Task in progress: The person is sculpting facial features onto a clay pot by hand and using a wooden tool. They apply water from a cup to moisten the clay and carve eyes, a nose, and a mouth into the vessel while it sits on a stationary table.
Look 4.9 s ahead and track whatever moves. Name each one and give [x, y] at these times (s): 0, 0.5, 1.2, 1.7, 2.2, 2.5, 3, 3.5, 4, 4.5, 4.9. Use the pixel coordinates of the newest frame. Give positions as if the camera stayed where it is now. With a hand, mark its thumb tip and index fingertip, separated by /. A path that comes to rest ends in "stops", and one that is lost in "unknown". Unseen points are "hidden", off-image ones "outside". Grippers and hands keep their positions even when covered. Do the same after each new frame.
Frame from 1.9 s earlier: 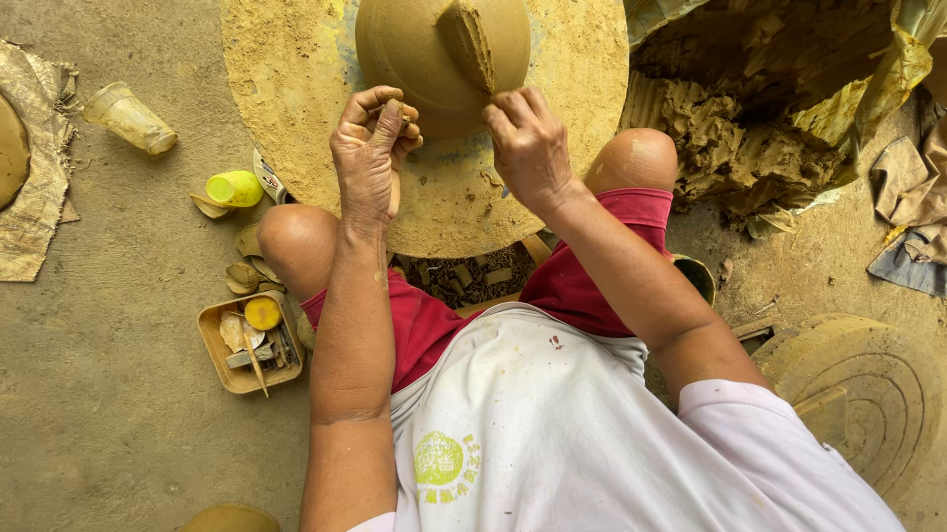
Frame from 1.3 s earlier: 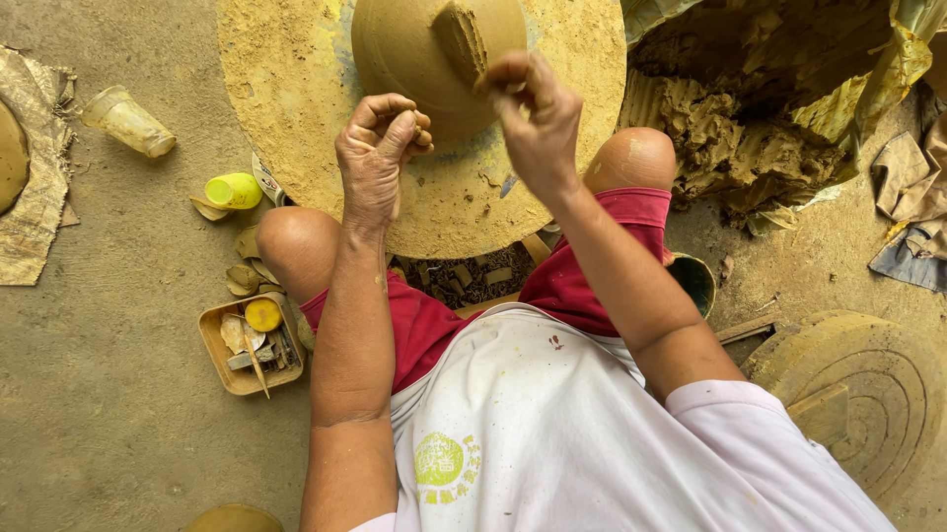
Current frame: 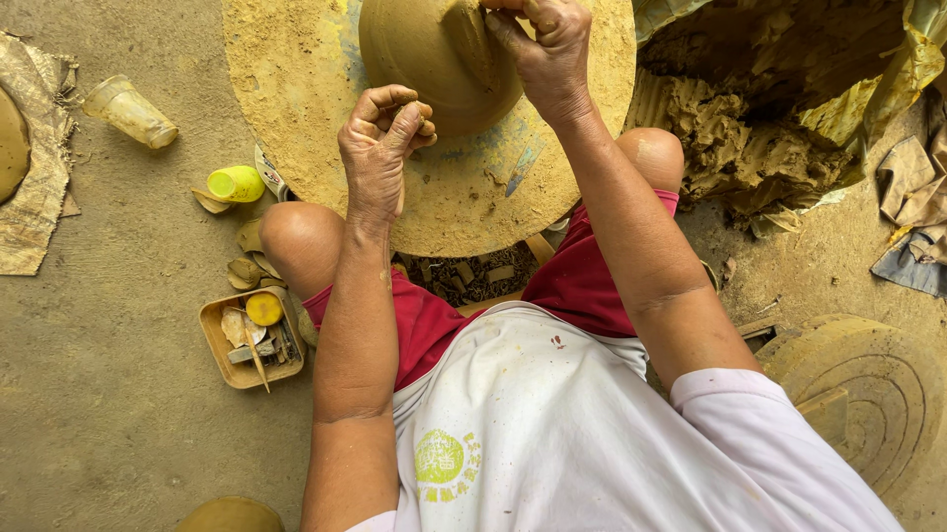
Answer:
small lump of clay: [423, 118] [421, 115] [424, 117] [458, 161] hidden hidden hidden [359, 144] [361, 140] [362, 139] [353, 140]
left hand: [415, 107]/[411, 96] [414, 106]/[410, 94] [419, 106]/[415, 93] [458, 137]/[465, 145] [344, 148]/[333, 132] [351, 153]/[338, 148] [366, 174]/[355, 173] [360, 155]/[358, 135] [362, 153]/[361, 130] [362, 154]/[361, 130] [359, 145]/[354, 120]
right hand: [491, 14]/[489, 10] [485, 24]/[485, 16] [501, 94]/[498, 106] [458, 167]/[484, 95] [517, 65]/[490, 4] [522, 89]/[499, 31] [537, 120]/[513, 64] [549, 86]/[518, 20] [537, 79]/[506, 9] [562, 75]/[534, 13] [583, 60]/[569, 53]

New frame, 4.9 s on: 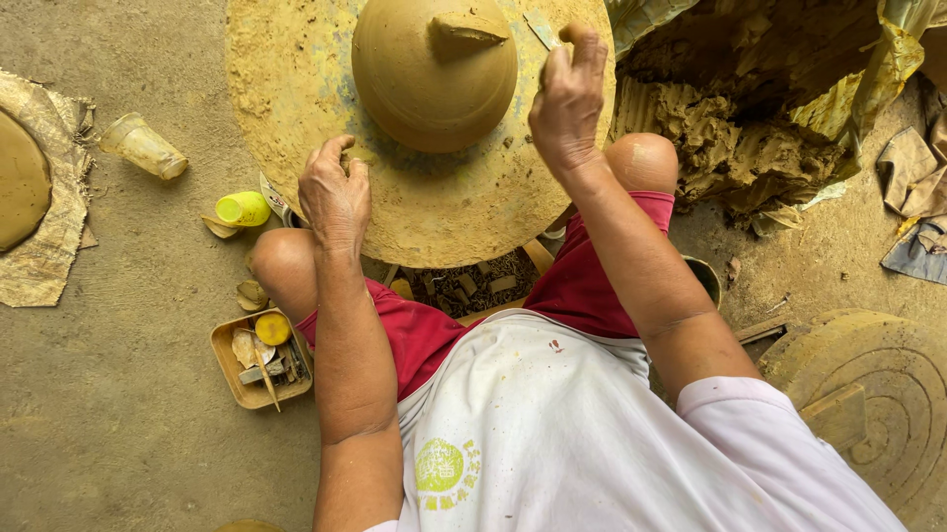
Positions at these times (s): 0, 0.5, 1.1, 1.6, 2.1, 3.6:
small lump of clay: [346, 160] [350, 154] [363, 165] [368, 168] [343, 172] [341, 171]
left hand: [352, 164]/[346, 141] [357, 157]/[346, 134] [368, 173]/[362, 162] [374, 183]/[363, 171] [344, 179]/[342, 163] [347, 175]/[342, 158]
right hand: [563, 71]/[549, 66] [531, 83]/[466, 31] [524, 74]/[485, 22] [527, 77]/[493, 15] [544, 55]/[555, 50] [503, 68]/[473, 21]

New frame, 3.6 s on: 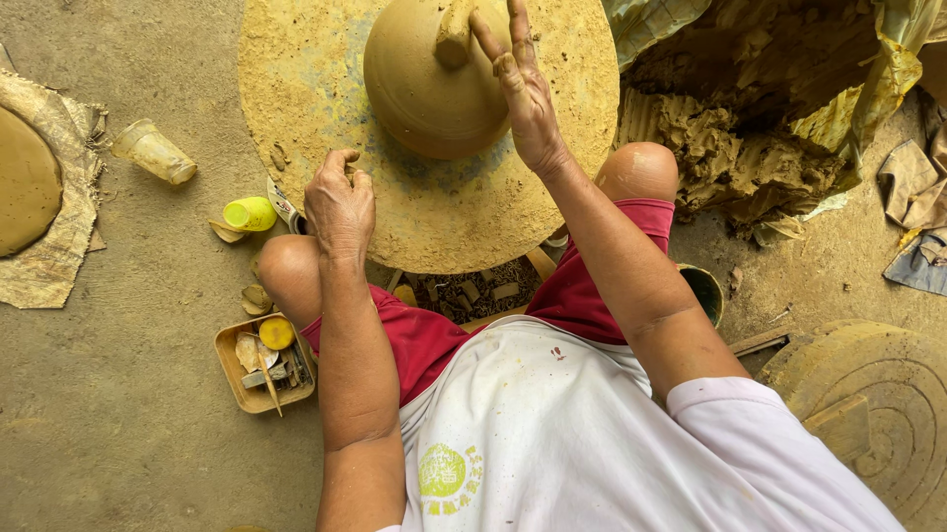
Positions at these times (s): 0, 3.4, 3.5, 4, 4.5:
left hand: [356, 173]/[351, 157] [349, 166]/[336, 140] stops
right hand: [507, 66]/[479, 24] [471, 13]/outside [485, 20]/outside outside/[422, 8] [442, 24]/[430, 50]

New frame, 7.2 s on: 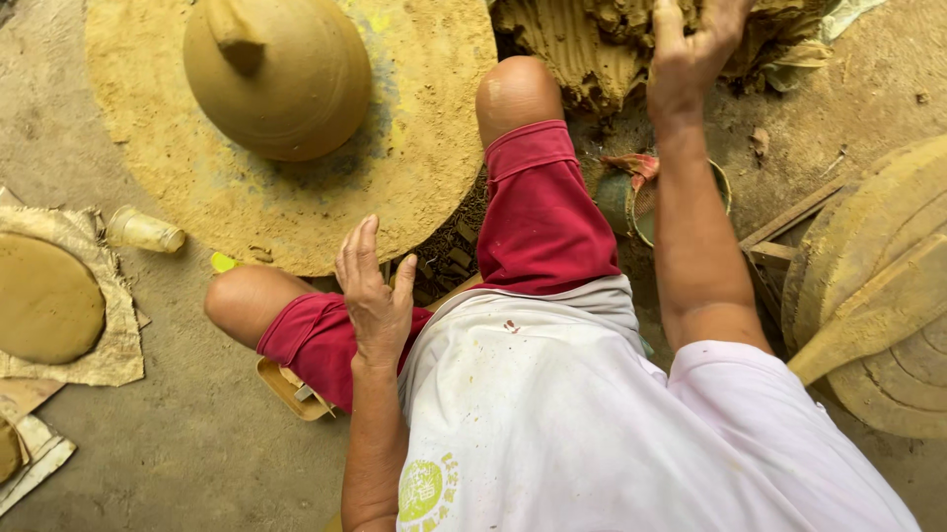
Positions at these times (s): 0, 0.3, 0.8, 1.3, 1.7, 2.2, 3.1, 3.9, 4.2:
domed clay pot with ridge: [278, 74] [278, 74] [278, 74] [278, 74] [278, 74] [278, 74] [256, 65] [243, 66] [248, 65]
left hand: [413, 260]/[372, 219] [419, 274]/[382, 236] [419, 294]/[377, 235] [417, 293]/[384, 238] [196, 216]/[132, 187] [197, 174]/[127, 153] [201, 178]/[160, 172] [185, 177]/[133, 165] [184, 178]/[135, 166]
right hand: [642, 35]/outside [692, 81]/[714, 62] [696, 180]/[695, 177] [644, 215]/[646, 210] [707, 160]/[697, 155] [269, 38]/[245, 49] [211, 46]/outside [212, 44]/outside [212, 47]/outside

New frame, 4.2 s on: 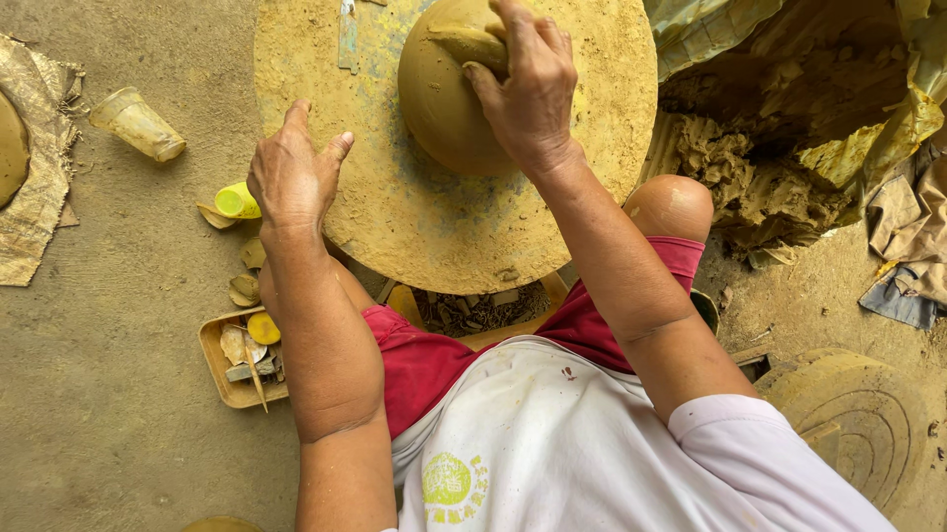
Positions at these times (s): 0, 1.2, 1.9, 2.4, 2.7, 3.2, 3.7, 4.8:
right hand: [476, 60]/outside [388, 171]/[386, 82] [443, 60]/[443, 68] [445, 71]/[447, 73] [528, 57]/[533, 45] [488, 112]/[519, 50] [509, 106]/[530, 48] [475, 146]/[519, 72]

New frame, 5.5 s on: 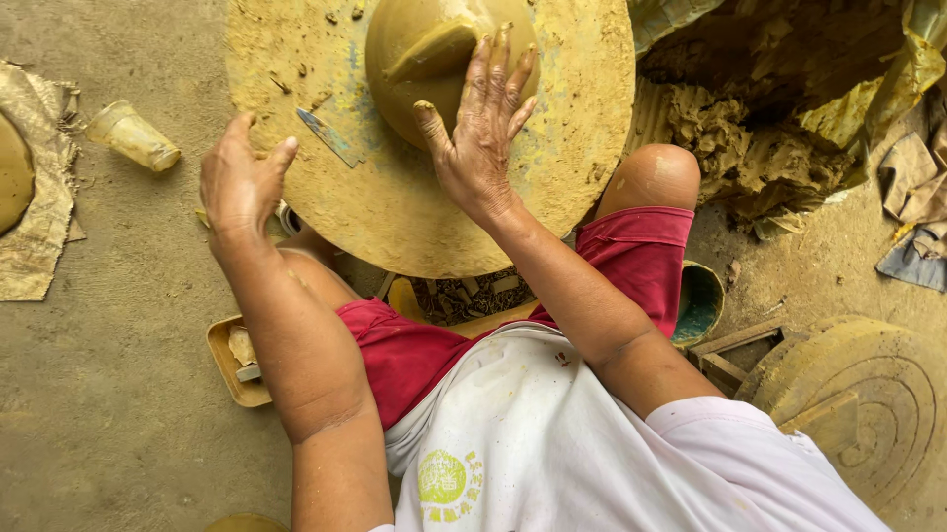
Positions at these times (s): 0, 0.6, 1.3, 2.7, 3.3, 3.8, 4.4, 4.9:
domed clay pot with ridge: [451, 69] [438, 69] [435, 69] [433, 79] stops
left hand: [296, 146]/[243, 114] [289, 142]/[239, 108] [311, 156]/[234, 97] [291, 141]/[233, 100] [305, 148]/[251, 103] [317, 153]/[253, 97] [315, 151]/[249, 95] [312, 146]/[245, 91]
right hand: [414, 106]/[480, 39] [416, 109]/[472, 40] [425, 142]/[459, 50] [464, 136]/[458, 120] [457, 109]/[467, 41] [433, 133]/[452, 51] [441, 111]/[452, 27] [443, 105]/[430, 37]

